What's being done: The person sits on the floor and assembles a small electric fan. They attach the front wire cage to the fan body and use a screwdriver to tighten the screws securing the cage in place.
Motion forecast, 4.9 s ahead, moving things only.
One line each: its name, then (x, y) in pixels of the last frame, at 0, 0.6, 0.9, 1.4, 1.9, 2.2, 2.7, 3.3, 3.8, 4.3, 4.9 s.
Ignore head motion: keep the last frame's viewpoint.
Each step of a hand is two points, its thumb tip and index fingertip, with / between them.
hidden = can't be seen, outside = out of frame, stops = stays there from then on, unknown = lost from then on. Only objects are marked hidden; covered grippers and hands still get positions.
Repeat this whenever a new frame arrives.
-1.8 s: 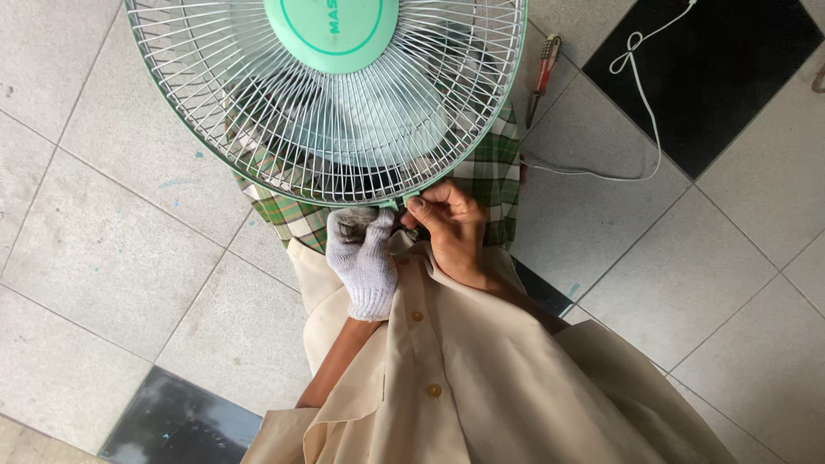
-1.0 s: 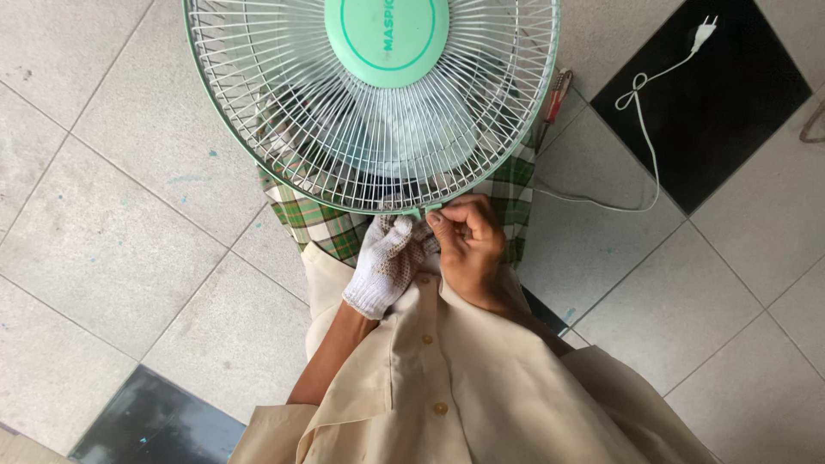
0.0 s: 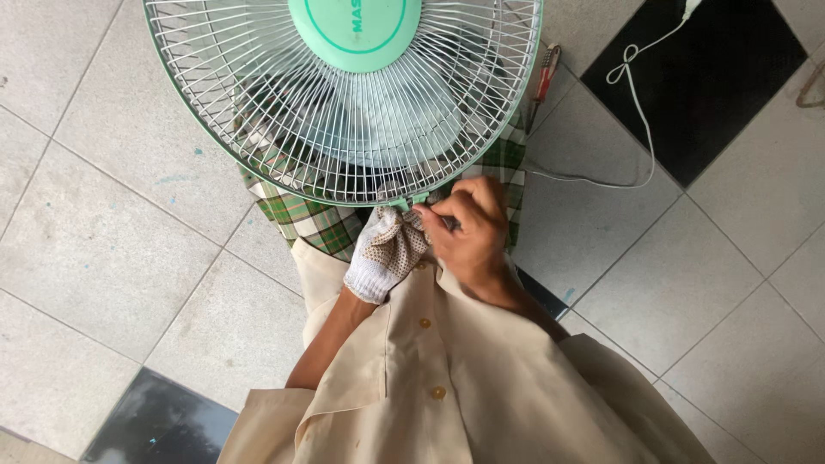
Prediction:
green electric fan with wire cage: (349, 67) (302, 41) (313, 55) (332, 85) (333, 85) (333, 86) (333, 87) (333, 89) (337, 84) (343, 89) (357, 92)
screwdriver with stars-and-stripes handle: (543, 84) (543, 84) (544, 68) (570, 139) (543, 177) (539, 172) (537, 170) (524, 168) (523, 173) (517, 175) (500, 189)
left hand: (391, 212)/(396, 205) (373, 212)/(386, 192) (374, 217)/(391, 202) (386, 220)/(398, 203) (390, 215)/(401, 191) (390, 218)/(400, 198) (391, 219)/(401, 199) (389, 221)/(402, 214) (391, 216)/(397, 214) (394, 220)/(398, 208) (400, 222)/(397, 210)
right hand: (414, 207)/(437, 213) (538, 61)/(563, 35) (536, 75)/(553, 44) (573, 149)/(616, 122) (538, 178)/(607, 156) (535, 176)/(598, 148) (526, 175)/(583, 146) (530, 175)/(554, 138) (549, 167)/(544, 153) (548, 179)/(539, 149) (546, 172)/(540, 170)

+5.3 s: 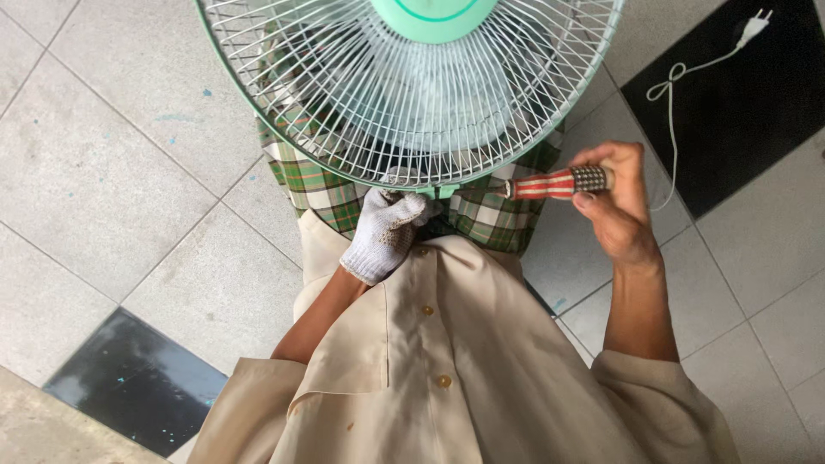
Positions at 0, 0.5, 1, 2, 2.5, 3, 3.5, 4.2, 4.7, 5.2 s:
green electric fan with wire cage: (419, 49) (421, 44) (402, 41) outside outside outside outside outside outside (394, 3)
screwdriver with stars-and-stripes handle: (539, 187) (538, 189) (543, 178) (526, 162) (533, 167) (528, 158) (532, 165) stops
left hand: (420, 198)/(417, 186) (418, 195)/(418, 192) (420, 192)/(419, 190) (411, 180)/(416, 150) (410, 178)/(412, 153) (410, 178)/(413, 149) (408, 177)/(412, 166) (413, 183)/(427, 157) (412, 183)/(427, 156) (406, 181)/(422, 157)
right hand: (578, 191)/(594, 162) (586, 166)/(573, 171) (591, 190)/(599, 158) (566, 150)/(557, 154) (578, 163)/(577, 152) (576, 129)/(563, 143) (568, 174)/(574, 144) (582, 139)/(575, 124) (582, 143)/(577, 134) (579, 142)/(562, 128)

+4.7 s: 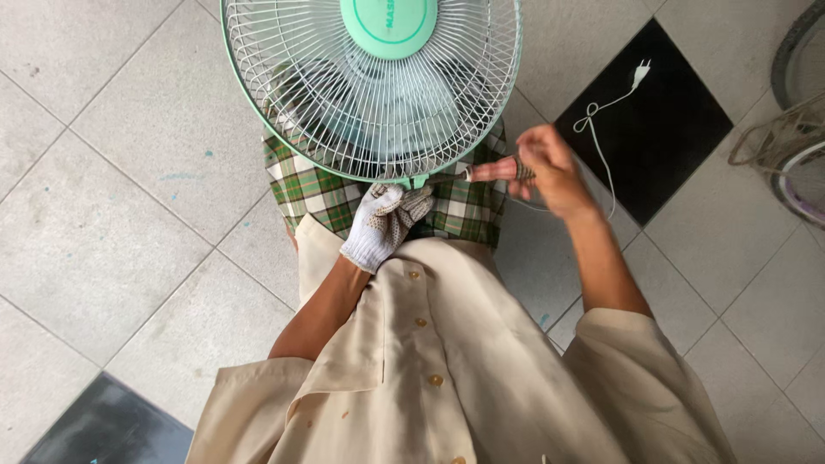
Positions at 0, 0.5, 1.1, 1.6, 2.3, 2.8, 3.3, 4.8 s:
green electric fan with wire cage: (379, 57) (377, 59) (380, 59) (378, 60) (383, 72) (378, 76) (380, 73) (383, 87)
screwdriver with stars-and-stripes handle: (490, 171) (487, 173) (491, 175) (487, 176) (488, 177) (488, 180) (487, 177) (486, 192)
left hand: (397, 189)/(408, 171) (392, 187)/(404, 172) (395, 190)/(403, 173) (393, 188)/(396, 189) (397, 187)/(403, 173) (393, 193)/(399, 194) stops
right hand: (525, 151)/(521, 146) (523, 149)/(509, 142) (518, 153)/(514, 152) (515, 160)/(508, 155) (515, 156)/(511, 161) (510, 161)/(504, 169) (508, 184)/(512, 159) (494, 176)/(489, 192)

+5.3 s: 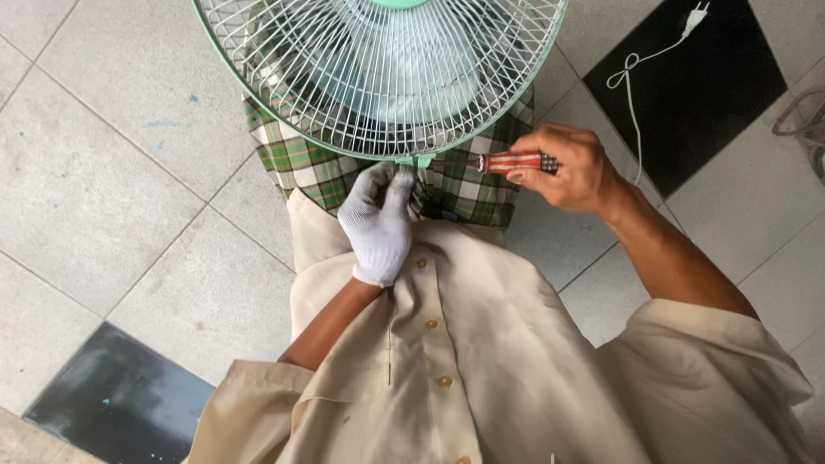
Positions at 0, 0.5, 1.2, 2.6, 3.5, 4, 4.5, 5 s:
green electric fan with wire cage: (387, 34) (380, 23) (366, 34) (367, 24) (366, 21) outside outside outside
screwdriver with stars-and-stripes handle: (508, 162) (499, 164) (502, 153) (496, 150) (502, 150) (500, 143) (496, 153) (499, 158)
right hand: (506, 171)/(513, 156) (525, 182)/(512, 154) (532, 166)/(526, 124) (527, 141)/(522, 134) (538, 154)/(537, 118) (534, 133)/(527, 126) (522, 132)/(507, 144) (526, 151)/(512, 151)

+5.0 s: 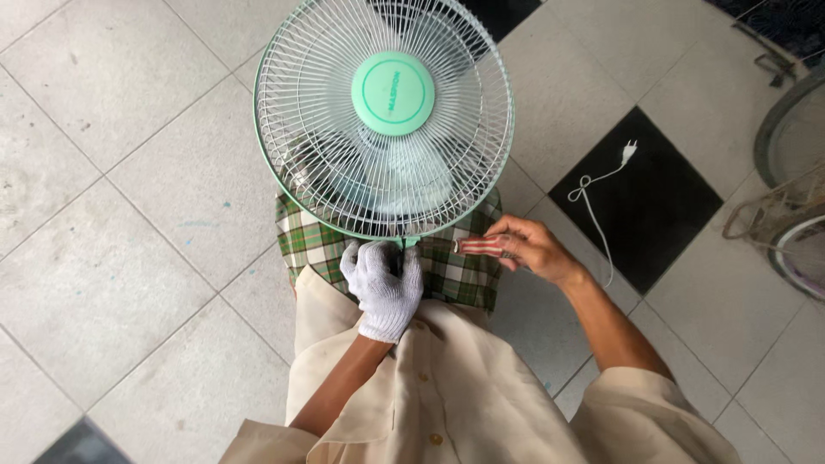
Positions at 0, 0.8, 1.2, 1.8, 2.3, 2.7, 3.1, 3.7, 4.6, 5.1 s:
green electric fan with wire cage: (385, 113) (385, 122) (390, 137) (390, 142) (392, 147) (395, 150) (390, 152) stops
left hand: (411, 247)/(396, 248) (390, 249)/(388, 245) (394, 253)/(397, 244) stops
right hand: (496, 241)/(486, 241) (484, 263)/(488, 241) (483, 259)/(487, 240) (491, 265)/(492, 246) (475, 242)/(477, 259) (480, 255)/(482, 238) (489, 266)/(478, 250) (478, 256)/(483, 239) (483, 256)/(482, 235) (484, 282)/(482, 258)

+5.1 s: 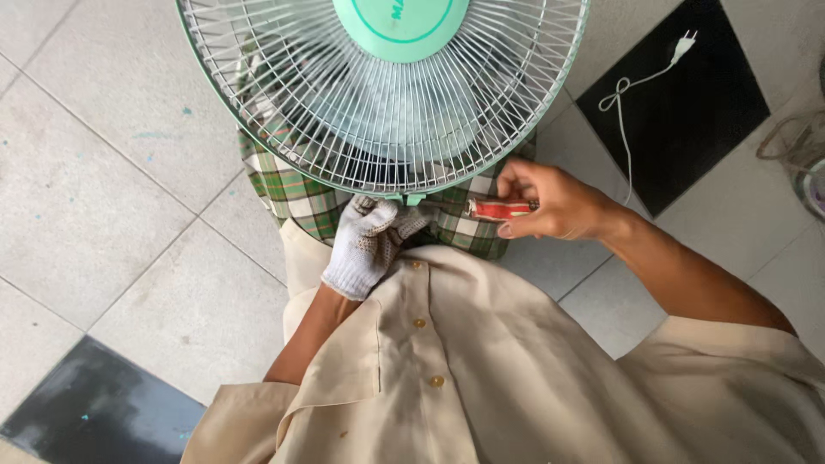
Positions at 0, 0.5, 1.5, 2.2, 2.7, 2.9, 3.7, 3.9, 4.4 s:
green electric fan with wire cage: (391, 58) (392, 69) (390, 76) (391, 77) (385, 80) (386, 84) (394, 97) stops
screwdriver with stars-and-stripes handle: (494, 209) (492, 204) (496, 212) (492, 220) (494, 211) (493, 217) (490, 226) (492, 220) (482, 218)
left hand: (390, 200)/(393, 188) (400, 206)/(392, 201) (416, 205)/(392, 207) (408, 209)/(384, 205) (414, 212)/(393, 211) (391, 204)/(389, 214) stops
right hand: (501, 235)/(499, 202) (499, 215)/(507, 193) (500, 229)/(510, 206) (511, 245)/(498, 208) (498, 223)/(504, 203) (494, 232)/(501, 206) (499, 242)/(488, 216) (499, 234)/(503, 205) (490, 219)/(484, 214)

